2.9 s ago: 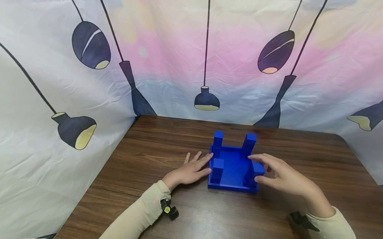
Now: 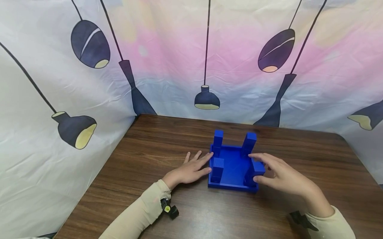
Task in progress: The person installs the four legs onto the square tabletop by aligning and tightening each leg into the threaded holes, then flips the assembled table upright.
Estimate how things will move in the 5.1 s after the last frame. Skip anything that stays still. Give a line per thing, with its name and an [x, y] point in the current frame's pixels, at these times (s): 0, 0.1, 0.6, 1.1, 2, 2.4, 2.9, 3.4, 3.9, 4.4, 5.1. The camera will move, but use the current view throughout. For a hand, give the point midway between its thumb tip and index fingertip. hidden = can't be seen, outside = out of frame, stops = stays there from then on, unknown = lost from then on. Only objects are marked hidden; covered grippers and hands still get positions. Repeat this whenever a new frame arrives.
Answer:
blue square tabletop with attached legs: [233, 168] [233, 168] [233, 168] [233, 168] [233, 168] [233, 168] [233, 168] [233, 168] [233, 169] [235, 174] [237, 184]
blue square table leg: [254, 173] [254, 173] [254, 172] [254, 173] [255, 174] [255, 174] [255, 174] [255, 174] [255, 174] [258, 174] [261, 167]
right hand: [246, 167] [246, 167] [245, 166] [246, 174] [250, 175] [248, 174] [247, 167] [246, 170] [248, 172] [251, 167] [260, 160]

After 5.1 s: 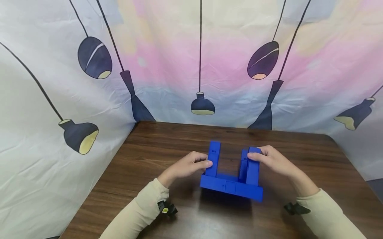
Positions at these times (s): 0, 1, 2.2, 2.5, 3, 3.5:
blue square tabletop with attached legs: [231, 183] [230, 175] stops
blue square table leg: [253, 167] [247, 151] [247, 148] [247, 148] stops
left hand: [203, 167] [207, 154] [204, 174] [204, 177] stops
right hand: [252, 160] [236, 146] [249, 174] [245, 180] [243, 183] [244, 179]

